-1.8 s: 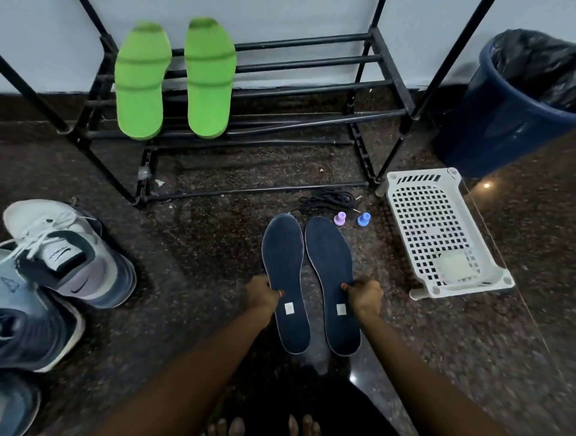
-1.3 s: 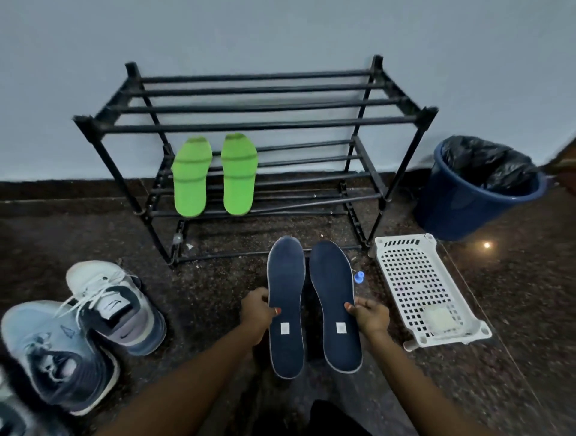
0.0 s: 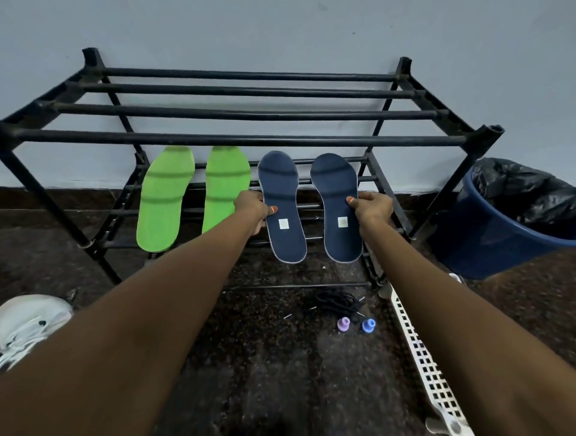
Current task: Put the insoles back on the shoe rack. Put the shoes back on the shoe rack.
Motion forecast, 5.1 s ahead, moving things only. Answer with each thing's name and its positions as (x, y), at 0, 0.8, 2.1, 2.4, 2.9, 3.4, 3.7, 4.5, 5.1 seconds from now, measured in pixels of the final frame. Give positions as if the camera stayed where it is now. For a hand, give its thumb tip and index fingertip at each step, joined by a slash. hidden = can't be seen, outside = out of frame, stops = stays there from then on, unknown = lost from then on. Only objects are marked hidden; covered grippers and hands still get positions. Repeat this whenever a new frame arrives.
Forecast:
light blue sneaker: hidden hidden outside outside outside outside hidden outside (84, 45)
light blue sneaker: outside outside outside outside outside outside outside (110, 8) (229, 59)
left hand: (276, 212)/(271, 205) (256, 210)/(250, 211) outside outside outside outside unknown
right hand: (347, 198)/(353, 197) (312, 220)/(316, 208) outside outside outside outside outside (49, 52)/(65, 6) (211, 49)/(221, 35)

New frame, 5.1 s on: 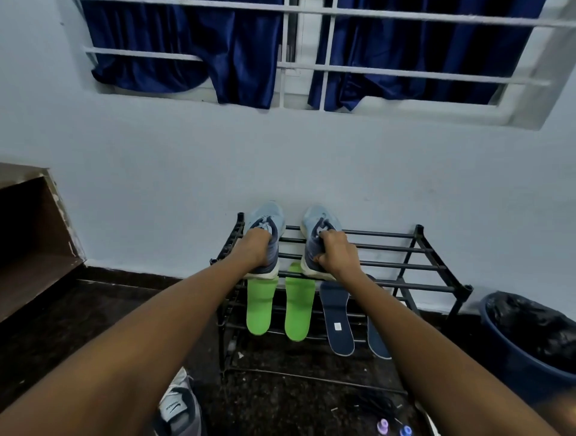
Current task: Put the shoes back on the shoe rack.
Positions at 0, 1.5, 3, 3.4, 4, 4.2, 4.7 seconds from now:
white Nike sneaker: outside outside outside (55, 419) (76, 278) (124, 244) (316, 218)
white Nike sneaker: (179, 408) (179, 408) (176, 425) (181, 364) (191, 265) (234, 239) (389, 228)
left hand: (266, 250)/(264, 247) outside/(85, 420) outside outside (89, 323)/(90, 316) (145, 284)/(139, 280) (332, 238)/(333, 244)
right hand: (320, 248)/(323, 239) (179, 392)/(174, 375) outside/(175, 432) (184, 401)/(184, 386) (188, 291)/(197, 274) (233, 261)/(243, 245) (397, 235)/(404, 231)

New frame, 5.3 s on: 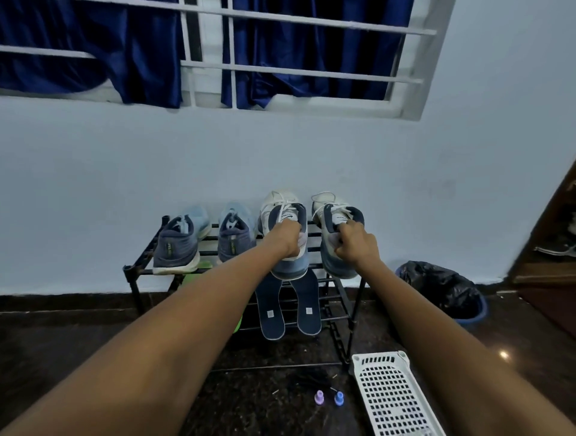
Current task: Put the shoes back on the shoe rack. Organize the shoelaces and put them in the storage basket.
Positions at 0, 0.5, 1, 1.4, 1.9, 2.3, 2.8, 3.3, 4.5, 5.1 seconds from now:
black shoelace: (308, 380) (308, 380) (308, 380) (308, 380) (308, 380) (308, 380) (308, 380) (300, 380) (302, 410) (309, 427)
left hand: (292, 245)/(293, 242) (291, 246)/(289, 244) (295, 245)/(292, 229) (291, 245)/(297, 225) (321, 298)/(332, 274) (314, 353)/(323, 340) (284, 386)/(289, 380) (294, 384)/(300, 365) (288, 406)/(293, 399) (273, 399)/(277, 392)
right hand: (338, 236)/(343, 231) (331, 236)/(333, 230) (329, 233)/(329, 223) (329, 249)/(327, 221) (345, 298)/(340, 283) (342, 370)/(341, 360) (315, 378)/(316, 373) (305, 375)/(303, 374) (310, 416)/(308, 407) (307, 425)/(306, 418)

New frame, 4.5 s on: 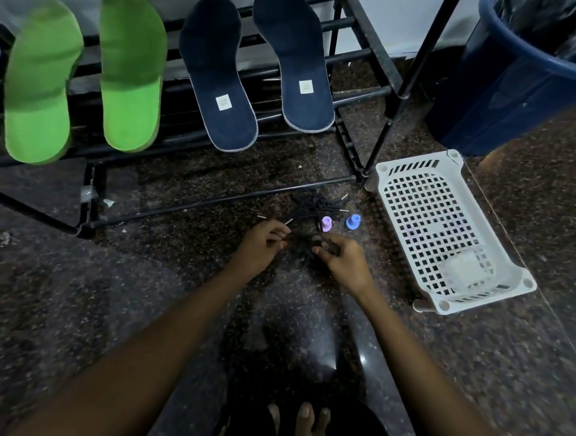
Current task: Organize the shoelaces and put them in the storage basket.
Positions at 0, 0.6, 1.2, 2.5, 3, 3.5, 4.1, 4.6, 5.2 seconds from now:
black shoelace: (302, 243) (313, 257) (327, 246) (290, 196) (323, 193) (328, 259) (335, 260) (333, 260) (330, 237)
left hand: (281, 241)/(289, 232) (259, 233)/(264, 223) (244, 194)/(254, 192) (270, 152)/(279, 157) (304, 176)/(310, 180) (310, 236)/(304, 239) (310, 210)/(323, 227) (322, 184)/(340, 184) (325, 206)/(339, 214)
right hand: (316, 250)/(311, 240) (311, 260)/(308, 250) (330, 231)/(328, 233) (315, 243)/(309, 242) (377, 157)/(346, 175) (352, 225)/(346, 216) (327, 214)/(319, 206) (329, 213)/(321, 212) (332, 208)/(324, 200)

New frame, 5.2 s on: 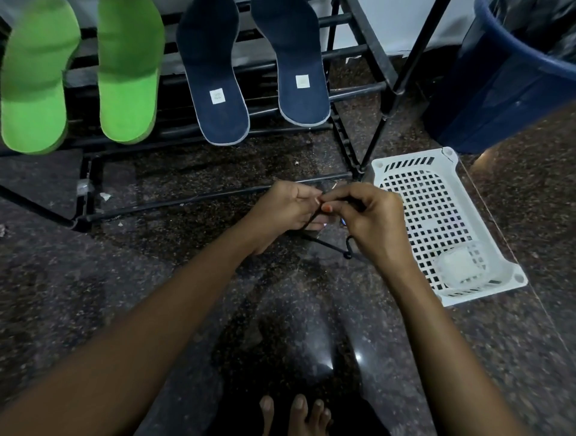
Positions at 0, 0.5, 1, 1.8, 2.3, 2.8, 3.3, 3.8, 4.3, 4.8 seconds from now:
black shoelace: (324, 229) (322, 221) (310, 214) (326, 246) (315, 238) (312, 239) (285, 216) (299, 230) (293, 237) (275, 223)
left hand: (320, 199)/(333, 208) (321, 184)/(344, 189) (319, 194)/(333, 190) (316, 216)/(324, 227) (301, 221)/(308, 234) (304, 210)/(314, 222) (285, 186)/(302, 181) (298, 215)/(307, 230) (300, 203)/(315, 210) (280, 199)/(293, 197)
right hand: (327, 201)/(318, 194) (330, 193)/(326, 191) (311, 226)/(306, 222) (354, 193)/(358, 187) (352, 201)/(348, 185) (326, 202)/(325, 199) (281, 237)/(288, 245) (313, 211)/(305, 209) (308, 208)/(296, 202) (275, 237)/(277, 234)

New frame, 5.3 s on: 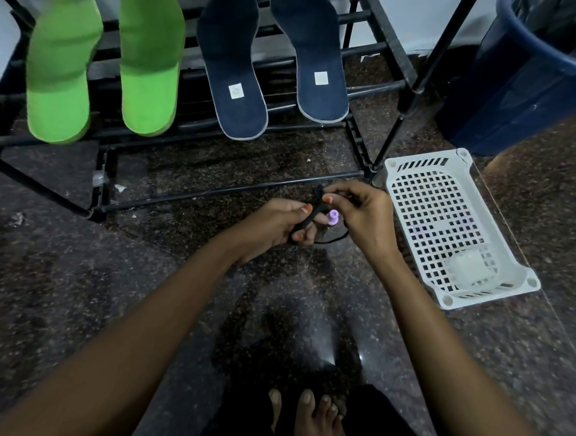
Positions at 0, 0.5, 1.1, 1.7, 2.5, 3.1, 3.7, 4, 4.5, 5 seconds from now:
black shoelace: (308, 220) (300, 225) (296, 225) (307, 229) (299, 227) (303, 222) (298, 222) (308, 229) (306, 232) (293, 226)
left hand: (310, 207)/(328, 223) (305, 184)/(323, 197) (302, 202)/(318, 209) (313, 195)/(333, 206) (302, 210)/(313, 220) (309, 188)/(328, 194) (302, 210)/(314, 215) (303, 216)/(317, 233) (304, 217)/(318, 229) (289, 190)/(303, 195)
right hand: (326, 196)/(322, 190) (319, 203)/(313, 219) (301, 225)/(297, 221) (329, 204)/(322, 197) (307, 219)/(305, 219) (313, 218)/(303, 221) (305, 222)/(298, 218) (325, 204)/(310, 203) (315, 219)/(306, 210) (304, 224)/(295, 225)

